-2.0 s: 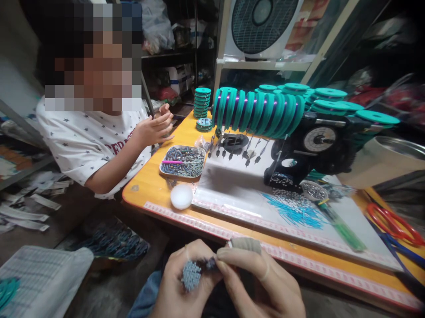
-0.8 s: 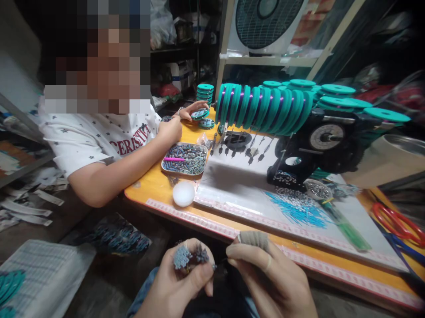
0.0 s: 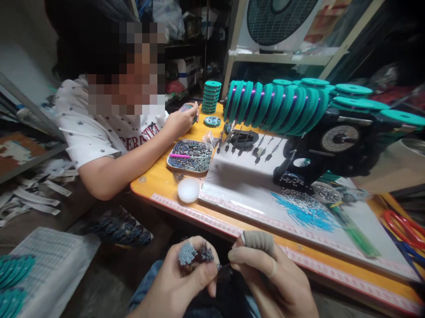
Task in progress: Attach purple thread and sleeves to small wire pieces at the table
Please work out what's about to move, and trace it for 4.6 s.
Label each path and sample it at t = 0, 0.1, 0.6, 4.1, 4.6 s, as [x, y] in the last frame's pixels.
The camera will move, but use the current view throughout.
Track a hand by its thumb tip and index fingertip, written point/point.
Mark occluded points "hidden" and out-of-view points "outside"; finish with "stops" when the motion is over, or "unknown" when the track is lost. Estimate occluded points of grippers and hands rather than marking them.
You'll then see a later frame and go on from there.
bundle of light blue-grey sleeves: [187, 254] [187, 254] [195, 256] [191, 153] [192, 153]
bundle of small dark wire pieces: [206, 254] [206, 254] [213, 266] hidden hidden
left hand: [218, 258]/[214, 275] [220, 259]/[215, 276] [230, 279]/[216, 282] [195, 159]/[190, 158] [195, 160]/[189, 158]
right hand: [241, 259]/[230, 260] [240, 261]/[228, 262] [230, 292]/[230, 281] unknown

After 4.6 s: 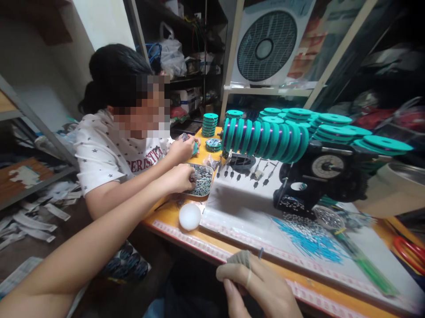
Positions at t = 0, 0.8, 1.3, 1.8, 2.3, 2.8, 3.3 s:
bundle of light blue-grey sleeves: [193, 177] [174, 206] [171, 254] [170, 259] [171, 259] [170, 267] [171, 273]
bundle of small dark wire pieces: hidden [206, 222] [209, 266] [210, 276] [211, 277] [215, 283] [215, 279]
left hand: [197, 184]/[191, 181] [208, 218]/[200, 223] [206, 263]/[207, 258] [210, 274]/[206, 259] [212, 273]/[208, 262] [214, 282]/[207, 264] [216, 281]/[211, 276]

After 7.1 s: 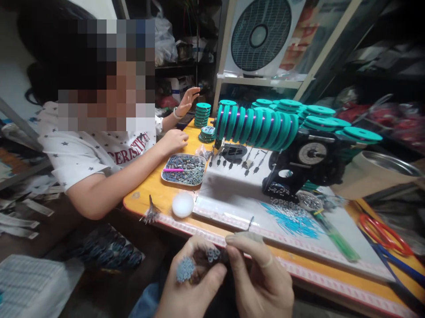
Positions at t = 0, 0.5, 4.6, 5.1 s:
bundle of light blue-grey sleeves: [185, 269] [181, 263] [166, 270] [165, 277]
bundle of small dark wire pieces: [212, 254] [209, 252] [197, 266] [201, 276]
left hand: [229, 262]/[222, 260] [220, 251]/[218, 261] [211, 267]/[209, 273] [219, 276]/[211, 288]

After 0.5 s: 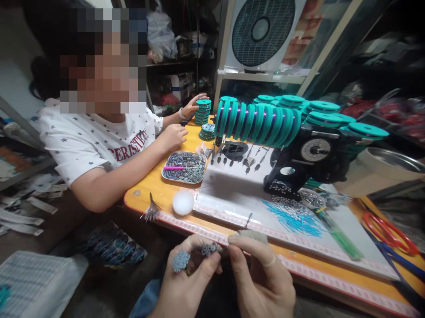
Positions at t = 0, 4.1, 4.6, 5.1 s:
bundle of light blue-grey sleeves: [181, 261] [165, 267] [165, 274] [166, 276]
bundle of small dark wire pieces: [209, 250] [197, 263] [200, 274] [201, 274]
left hand: [219, 249]/[218, 259] [211, 264]/[209, 270] [218, 274]/[211, 286] [217, 278]/[214, 285]

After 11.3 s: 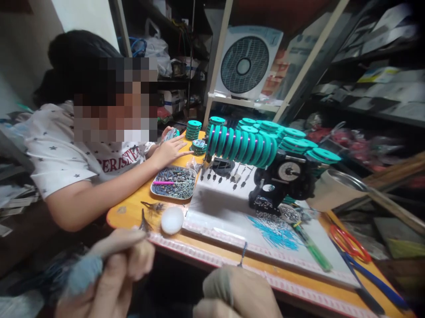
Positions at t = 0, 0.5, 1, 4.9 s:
bundle of light blue-grey sleeves: hidden [201, 286] [159, 295] hidden

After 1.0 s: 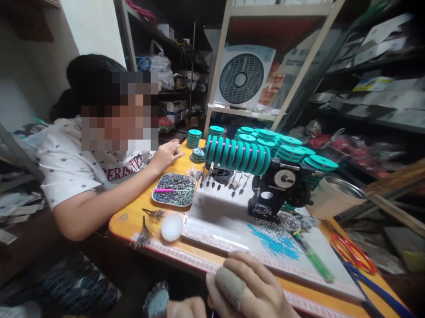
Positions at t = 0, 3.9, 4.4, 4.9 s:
bundle of light blue-grey sleeves: [157, 301] hidden hidden [111, 225]
left hand: [191, 208]/[195, 200] [192, 153]/[191, 146] [184, 141]/[190, 156] [109, 267]/[131, 263]

